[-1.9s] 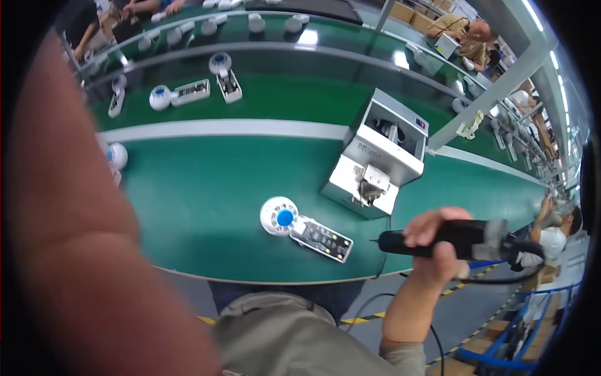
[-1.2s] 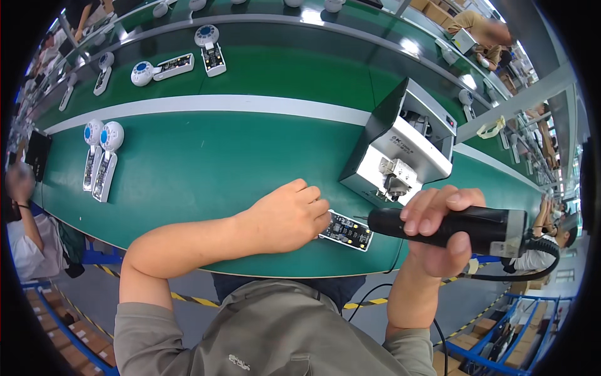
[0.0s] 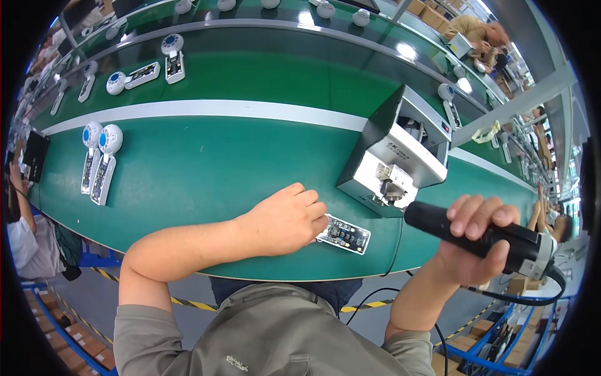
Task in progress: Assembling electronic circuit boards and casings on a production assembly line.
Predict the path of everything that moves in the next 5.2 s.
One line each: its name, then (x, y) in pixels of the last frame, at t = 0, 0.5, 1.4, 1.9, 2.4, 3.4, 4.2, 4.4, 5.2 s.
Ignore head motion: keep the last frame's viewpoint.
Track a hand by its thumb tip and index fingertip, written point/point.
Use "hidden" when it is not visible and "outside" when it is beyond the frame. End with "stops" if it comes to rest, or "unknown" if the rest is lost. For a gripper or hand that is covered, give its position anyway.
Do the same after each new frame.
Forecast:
black electric screwdriver: (479, 237) (470, 221) (459, 224) (457, 215) (450, 212) (450, 215) (436, 195) (435, 192) (444, 192)
white handheld fan casing with circuit board: (327, 229) (326, 229) (342, 224) (348, 222) (352, 226) (372, 215) (363, 190) (362, 187) (351, 179)
left hand: (309, 234)/(317, 220) (313, 235)/(319, 220) (328, 229)/(333, 215) (331, 227)/(339, 214) (333, 228)/(344, 215) (368, 212)/(370, 206) (363, 184)/(363, 182) (363, 181)/(362, 179) (339, 185)/(343, 174)
right hand: (498, 245)/(501, 209) (473, 227)/(472, 198) (463, 228)/(458, 200) (454, 220)/(450, 195) (444, 213)/(442, 190) (466, 230)/(465, 201) (449, 206)/(449, 181) (448, 204)/(447, 179) (453, 200)/(452, 174)

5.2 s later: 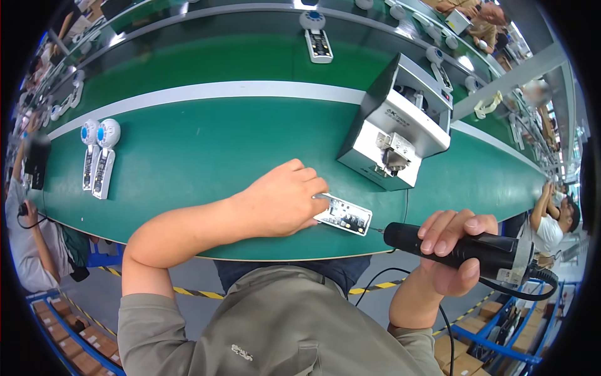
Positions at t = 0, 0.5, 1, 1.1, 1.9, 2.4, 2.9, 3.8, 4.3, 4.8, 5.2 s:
black electric screwdriver: (460, 250) (455, 248) (472, 244) (491, 241) (444, 217) (419, 223) (455, 232) (458, 219) (461, 217) (450, 236) (447, 235)
white handheld fan casing with circuit board: (329, 210) (336, 212) (336, 213) (338, 213) (338, 211) (337, 211) (332, 213) (424, 8) (433, 3) stops
white handheld fan casing with circuit board: (439, 70) (439, 70) (439, 70) (439, 70) (439, 70) (439, 70) (439, 70) (439, 70) (439, 70) (436, 63) (442, 50)
left hand: (313, 219)/(317, 205) (315, 221)/(323, 208) (317, 221)/(324, 207) (318, 222)/(325, 208) (329, 221)/(325, 210) (323, 223)/(326, 208) (323, 218)/(323, 205) (276, 78)/(288, 55) (323, 68)/(326, 50) (392, 79)/(396, 72) (372, 66)/(379, 55)
right hand: (472, 267)/(477, 218) (455, 264)/(456, 222) (493, 257)/(492, 219) (515, 254)/(514, 216) (450, 239)/(447, 186) (413, 250)/(409, 199) (477, 251)/(472, 206) (443, 218)/(448, 194) (438, 218)/(449, 195) (424, 236)/(440, 212) (421, 234)/(436, 212)

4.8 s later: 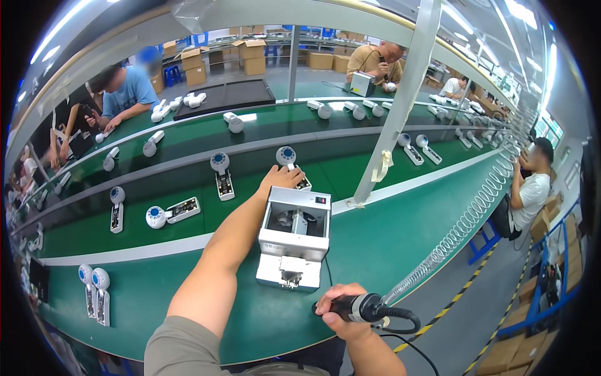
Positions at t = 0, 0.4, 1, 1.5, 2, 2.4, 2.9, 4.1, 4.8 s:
black electric screwdriver: (351, 307) (351, 307) (357, 292) (328, 284) (285, 309) (279, 308) (273, 310) (321, 285) (343, 310)
white handheld fan casing with circuit board: (294, 171) (271, 173) (247, 330) (246, 337) (257, 331) (258, 330) (263, 328) (268, 331) (271, 330)
left hand: (296, 183)/(298, 175) (271, 183)/(274, 170) (268, 325)/(268, 298) (261, 337)/(260, 324) (260, 336)/(262, 322) (261, 332)/(260, 325) (262, 333)/(263, 323) (269, 337)/(272, 325) (269, 335)/(269, 325)
right hand: (322, 317)/(331, 293) (321, 316)/(330, 294) (339, 304)/(341, 273) (323, 284)/(319, 261) (287, 317)/(273, 290) (279, 318)/(267, 289) (260, 327)/(263, 298) (326, 287)/(319, 260) (349, 317)/(338, 289)

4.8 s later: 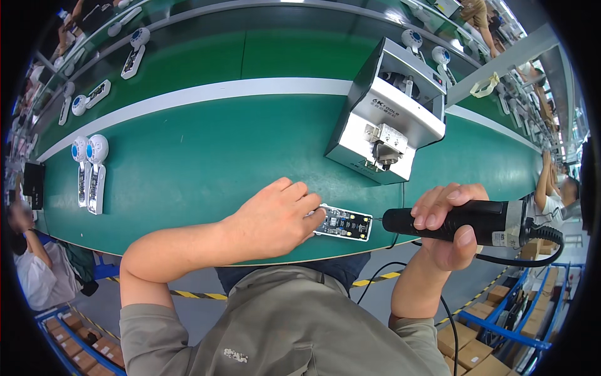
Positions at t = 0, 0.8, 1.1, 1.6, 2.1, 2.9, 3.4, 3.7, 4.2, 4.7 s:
black electric screwdriver: (456, 223) (456, 225) (459, 218) (475, 189) (433, 229) (410, 251) (465, 227) (483, 207) (473, 181) (461, 241)
right hand: (463, 234)/(457, 192) (454, 242)/(453, 203) (465, 230)/(461, 194) (478, 200)/(471, 157) (443, 252)/(427, 206) (388, 280)/(396, 231) (503, 242)/(488, 185) (519, 223)/(510, 171) (477, 188)/(469, 141) (472, 258)/(471, 212)

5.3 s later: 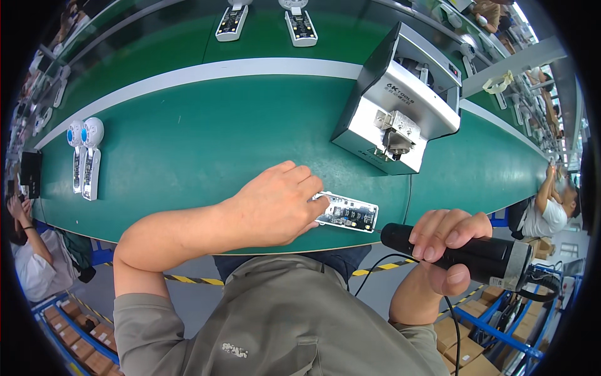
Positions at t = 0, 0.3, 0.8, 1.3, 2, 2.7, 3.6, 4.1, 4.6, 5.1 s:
black electric screwdriver: (458, 253) (477, 241) (455, 193) (432, 192) (445, 197) (448, 195) (470, 173) (468, 203) stops
white handheld fan casing with circuit board: (331, 210) (322, 213) (156, 196) (114, 65) (49, 110) stops
white handheld fan casing with circuit board: (233, 18) (233, 18) (233, 18) (233, 18) (200, 31) (329, 161) (346, 176) stops
left hand: (307, 217)/(318, 201) (310, 211)/(318, 195) (220, 160)/(219, 143) (141, 57)/(141, 49) (177, 48)/(181, 39) (322, 192)/(323, 183) (314, 197)/(313, 186) (313, 191)/(326, 180) unknown
right hand: (443, 283)/(457, 239) (497, 258)/(495, 214) (453, 188)/(455, 164) (451, 180)/(454, 160) (444, 188)/(447, 167) (454, 188)/(452, 161) (483, 180)/(475, 146) (482, 206)/(478, 167) stops

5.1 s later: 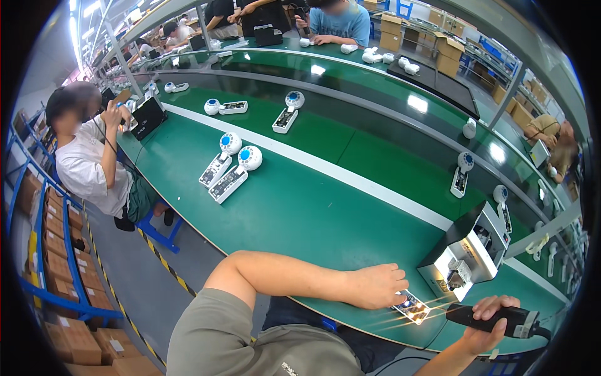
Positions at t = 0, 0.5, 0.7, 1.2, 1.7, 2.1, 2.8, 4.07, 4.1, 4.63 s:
black electric screwdriver: (493, 320) (493, 316) (491, 318) (493, 319) (489, 315) (487, 308) (508, 308) (472, 298) (471, 296) (470, 302)
left hand: (392, 300)/(401, 294) (387, 299)/(398, 294) (392, 300)/(404, 296) (393, 299)/(404, 301) (395, 300)/(408, 301) (396, 302)/(412, 302) (390, 303)/(405, 293) (402, 306)/(403, 299) (402, 305)/(404, 299) (401, 302)/(405, 294)
right hand: (502, 321)/(505, 298) (499, 322)/(507, 294) (497, 322)/(504, 295) (494, 321)/(501, 296) (491, 318)/(495, 294) (473, 311)/(486, 291) (512, 316)/(521, 290) (470, 296)/(474, 281) (469, 296)/(473, 280) (477, 296)/(478, 279)

